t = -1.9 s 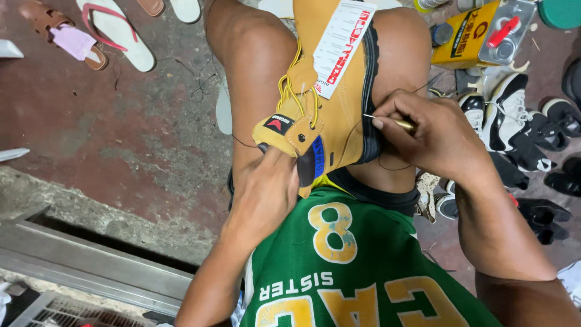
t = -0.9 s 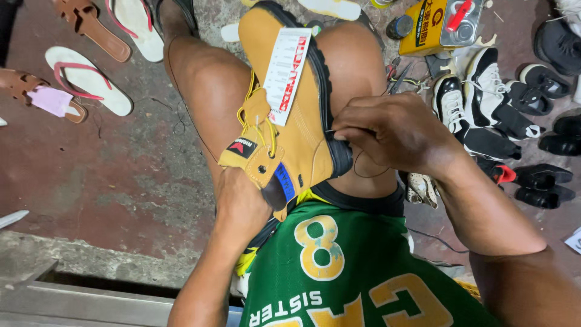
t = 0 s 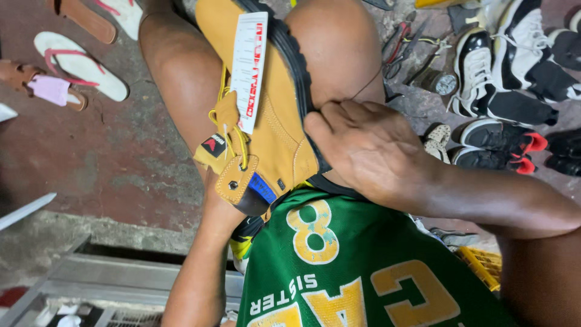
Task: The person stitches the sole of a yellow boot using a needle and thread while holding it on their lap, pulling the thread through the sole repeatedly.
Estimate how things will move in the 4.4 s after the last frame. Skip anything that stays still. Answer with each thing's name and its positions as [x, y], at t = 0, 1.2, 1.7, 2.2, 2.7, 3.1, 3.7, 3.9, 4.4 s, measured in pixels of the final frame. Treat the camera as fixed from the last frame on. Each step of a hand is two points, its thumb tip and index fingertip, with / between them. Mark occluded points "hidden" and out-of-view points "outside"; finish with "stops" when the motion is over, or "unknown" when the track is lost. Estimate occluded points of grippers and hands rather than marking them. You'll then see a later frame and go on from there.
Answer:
yellow boot with tag: [263, 114] [274, 120] [282, 112] [279, 104] [280, 105] [281, 113] [270, 118] [270, 119] [270, 123]
brass-handled stitching awl: hidden [398, 134] [369, 145] [362, 149] [361, 152] [361, 154] [358, 148] [341, 148] [334, 143]
black thread: [365, 86] [353, 140] [337, 142] [315, 152] [347, 113] [357, 124] [345, 144] [375, 121] [191, 200]
left hand: [267, 175]/[259, 147] [238, 210]/[223, 203] [313, 149]/[310, 139] [347, 167]/[318, 92] [346, 177]/[309, 95] [350, 171]/[312, 88] [242, 209]/[242, 195] [259, 186]/[251, 179] [170, 219]/[166, 242]
right hand: [328, 143]/[327, 132] [364, 143]/[413, 138] [341, 171]/[346, 135] [339, 160]/[340, 147] [573, 49]/[573, 44] [374, 151]/[372, 125] [334, 167]/[334, 121] [305, 174]/[320, 118] [297, 170]/[314, 114]

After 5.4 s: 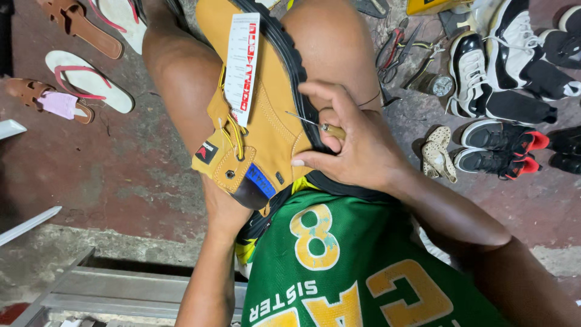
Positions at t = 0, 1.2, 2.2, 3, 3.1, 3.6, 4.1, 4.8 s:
yellow boot with tag: [259, 109] [255, 101] [278, 125] [273, 130] [273, 130] [278, 129] [263, 122] [259, 123]
brass-handled stitching awl: [327, 128] [300, 111] [346, 142] [325, 137] [323, 136] [315, 138] [308, 140] [329, 130]
black thread: [368, 100] [355, 92] [350, 96] [337, 88] [334, 87] [343, 86] [328, 88] [328, 90]
left hand: [259, 166]/[244, 145] [276, 185]/[266, 158] [272, 199]/[262, 162] [274, 207]/[271, 175] [276, 213]/[271, 179] [276, 215]/[281, 180] [198, 230]/[209, 229] [233, 173]/[194, 151]
right hand: [298, 164]/[308, 92] [275, 103]/[294, 118] [343, 144]/[329, 126] [342, 149]/[322, 129] [341, 151]/[322, 132] [325, 147]/[312, 136] [309, 142]/[316, 137] [320, 139]/[318, 130]

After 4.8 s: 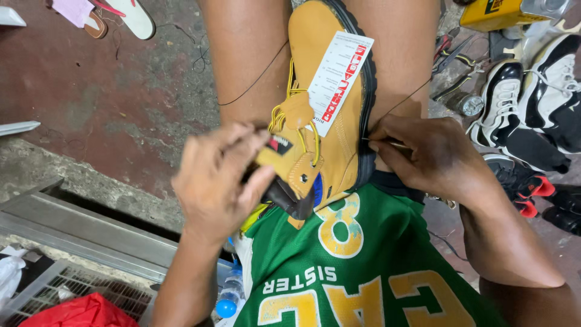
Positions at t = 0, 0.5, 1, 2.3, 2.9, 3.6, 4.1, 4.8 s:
yellow boot with tag: [329, 118] [325, 120] [311, 124] [303, 129] [303, 127] [316, 116] [319, 113] [321, 120]
brass-handled stitching awl: [390, 143] [390, 144] [373, 149] hidden [433, 146] [391, 171] [435, 177] [421, 171]
black thread: [404, 100] [415, 96] [399, 108] [400, 105] [369, 146] [394, 114] [359, 175] [370, 137]
left hand: [280, 162]/[251, 131] [284, 188]/[284, 176] [261, 189]/[272, 193] [288, 190]/[291, 161] [269, 199]/[270, 183] [363, 165]/[366, 156] [375, 182]/[384, 118] [387, 194]/[373, 111]
right hand: [377, 149]/[377, 138] [372, 149]/[372, 137] [369, 153]/[372, 144] [371, 159]/[369, 143] [406, 153]/[447, 147] [376, 188]/[396, 157] [397, 185]/[400, 174] [523, 146]/[525, 128]

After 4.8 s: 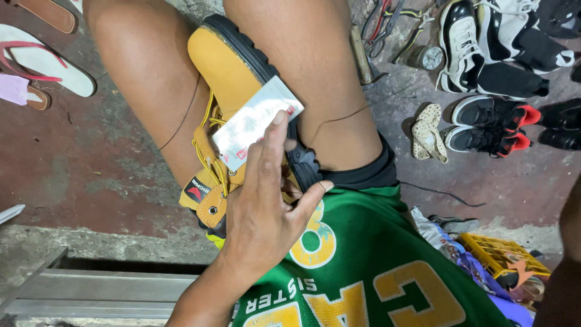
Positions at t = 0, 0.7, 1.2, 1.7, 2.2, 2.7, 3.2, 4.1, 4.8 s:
brass-handled stitching awl: [357, 155] [342, 151] [316, 150] [310, 154] [339, 144] [349, 116] [289, 143] [369, 121] [307, 143]
black thread: [340, 118] [317, 147] [329, 107] [327, 114] [172, 110] [311, 128] [334, 104] [329, 120] [361, 108]
left hand: [329, 188]/[274, 112] [215, 231]/[215, 218] [232, 199]/[225, 204] [180, 225]/[176, 225] [247, 198]/[241, 174] [247, 193]/[243, 177] [260, 210]/[255, 176] [252, 211]/[243, 179] [253, 222]/[247, 187]
right hand: [489, 89]/[486, 70] [328, 170]/[320, 127] [281, 176]/[292, 122] [280, 177]/[290, 123] [318, 179]/[318, 108] [324, 123]/[334, 134] [266, 143]/[274, 147] [372, 121]/[367, 114] [330, 159]/[311, 138]

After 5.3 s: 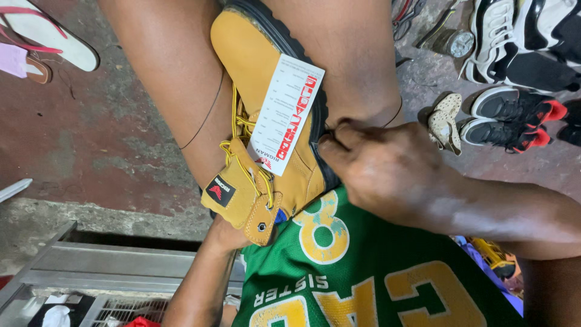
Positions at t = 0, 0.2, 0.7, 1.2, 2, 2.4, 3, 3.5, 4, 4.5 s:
yellow boot with tag: [272, 125] [272, 130] [275, 119] [274, 130] [280, 132] [279, 126] [271, 125] [277, 121] [277, 124] [268, 138]
brass-handled stitching awl: [347, 143] [352, 142] [362, 139] [339, 145] [334, 149] [337, 150] [331, 147] [327, 148] [382, 137] [429, 128]
black thread: [394, 114] [394, 114] [197, 127] [183, 163] [182, 149] [199, 132] [198, 123] [196, 123] [195, 128] [355, 142]
left hand: [275, 211]/[270, 178] [273, 215]/[272, 182] [207, 227]/[218, 229] [268, 211]/[266, 194] [252, 210]/[256, 201] [268, 195]/[260, 162] [264, 193]/[249, 162] [264, 191]/[256, 159] [268, 195]/[256, 161] [246, 228]/[245, 206]
right hand: [345, 161]/[332, 146] [334, 157]/[331, 145] [403, 166]/[403, 158] [338, 160]/[345, 137] [336, 158]/[342, 147] [340, 156]/[344, 146] [340, 160]/[337, 145] [341, 163]/[337, 150] [320, 161]/[352, 149] [390, 143]/[446, 133]

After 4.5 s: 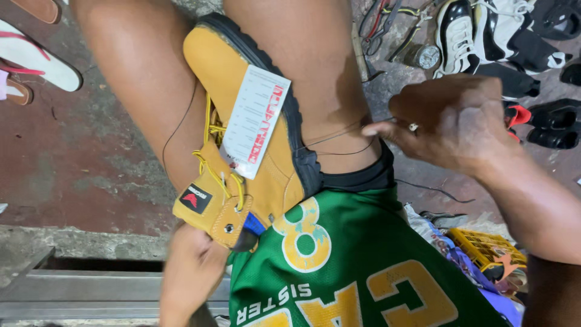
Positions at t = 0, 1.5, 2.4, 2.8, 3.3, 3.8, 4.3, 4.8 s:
yellow boot with tag: [252, 136] [265, 124] [258, 125] [266, 125] [274, 125] [274, 118] [293, 110] [289, 109]
brass-handled stitching awl: [407, 125] [351, 176] [345, 172] [342, 170] [353, 161] [342, 149] [344, 136] [343, 134]
black thread: [338, 141] [372, 153] [350, 121] [385, 118] [384, 114] [189, 127] [185, 138] [186, 223]
left hand: [231, 227]/[230, 204] [299, 178]/[324, 143] [347, 184]/[302, 100] [342, 187]/[324, 123] [253, 216]/[253, 198] [245, 208]/[241, 203] [198, 208]/[194, 203] [167, 242]/[187, 238]
right hand: [371, 140]/[423, 130] [360, 201]/[364, 193] [528, 79]/[521, 73] [355, 161]/[341, 134] [325, 187]/[328, 127] [303, 174]/[320, 110] [309, 158]/[324, 101] [309, 157]/[322, 99]

